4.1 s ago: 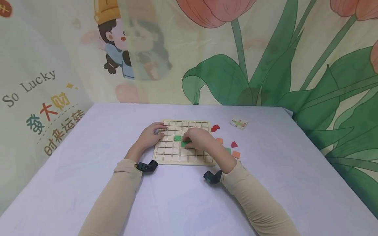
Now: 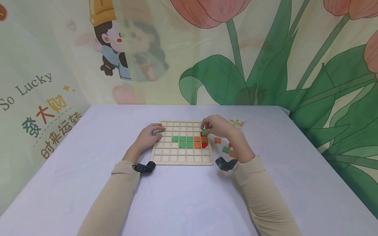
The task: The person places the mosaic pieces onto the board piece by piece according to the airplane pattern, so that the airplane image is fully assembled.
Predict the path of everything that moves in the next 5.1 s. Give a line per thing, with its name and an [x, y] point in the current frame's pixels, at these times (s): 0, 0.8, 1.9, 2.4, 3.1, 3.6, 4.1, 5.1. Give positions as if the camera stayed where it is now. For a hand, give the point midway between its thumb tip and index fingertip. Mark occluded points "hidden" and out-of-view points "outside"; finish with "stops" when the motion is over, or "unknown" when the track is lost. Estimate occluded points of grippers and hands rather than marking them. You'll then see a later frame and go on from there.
green square tile: [204, 132] [175, 139] [174, 145] stops
right hand: [201, 132] [174, 139] [174, 143] [173, 145] [173, 145] [173, 147] [175, 148] [222, 147]

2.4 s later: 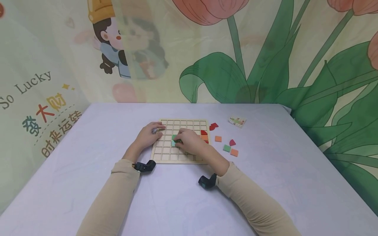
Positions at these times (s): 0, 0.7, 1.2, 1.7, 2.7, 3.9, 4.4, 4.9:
green square tile: [227, 148] [227, 148] [227, 148] [227, 148] [227, 148] [226, 147] [225, 146] [213, 128]
right hand: [173, 144] [173, 144] [173, 146] [175, 147] [223, 146] [224, 145] [224, 144] [209, 128]

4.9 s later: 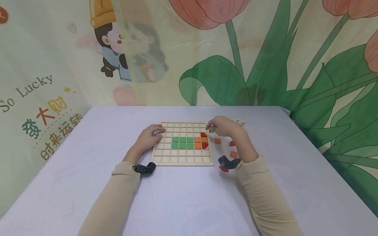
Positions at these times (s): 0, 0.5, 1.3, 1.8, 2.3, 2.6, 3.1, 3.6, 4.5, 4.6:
green square tile: [213, 130] [194, 130] [171, 140] [167, 142] [167, 145] stops
right hand: [209, 130] [189, 129] [168, 137] [165, 139] [165, 143] [165, 145] [166, 146] [168, 149] [231, 143] [231, 142]

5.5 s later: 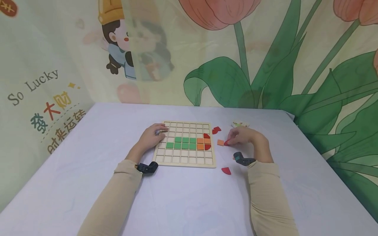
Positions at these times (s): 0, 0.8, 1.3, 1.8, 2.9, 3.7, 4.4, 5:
red quarter-circle tile: [227, 142] [184, 135] [170, 137] [171, 139] stops
right hand: [228, 143] [183, 134] [169, 134] [169, 138] [183, 133] [216, 132] stops

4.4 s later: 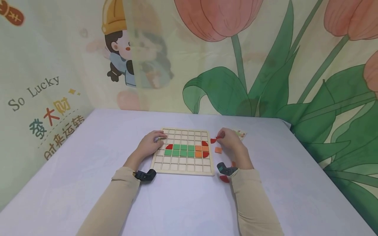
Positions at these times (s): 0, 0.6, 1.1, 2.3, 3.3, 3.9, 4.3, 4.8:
red quarter-circle tile: [217, 138] [218, 137] [217, 133] [197, 133] [165, 156] [161, 155] stops
right hand: [218, 139] [217, 137] [216, 133] [196, 134] [166, 152] [161, 152] [159, 153] [158, 154]

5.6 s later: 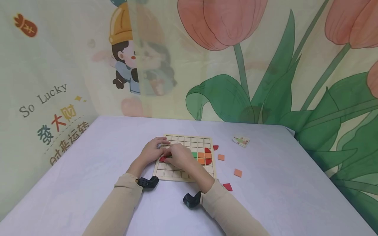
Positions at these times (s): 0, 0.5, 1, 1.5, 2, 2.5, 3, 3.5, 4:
right hand: [162, 159] [163, 161] [165, 162] [169, 158] [199, 142] [213, 142] [217, 149] [218, 157] [217, 155]

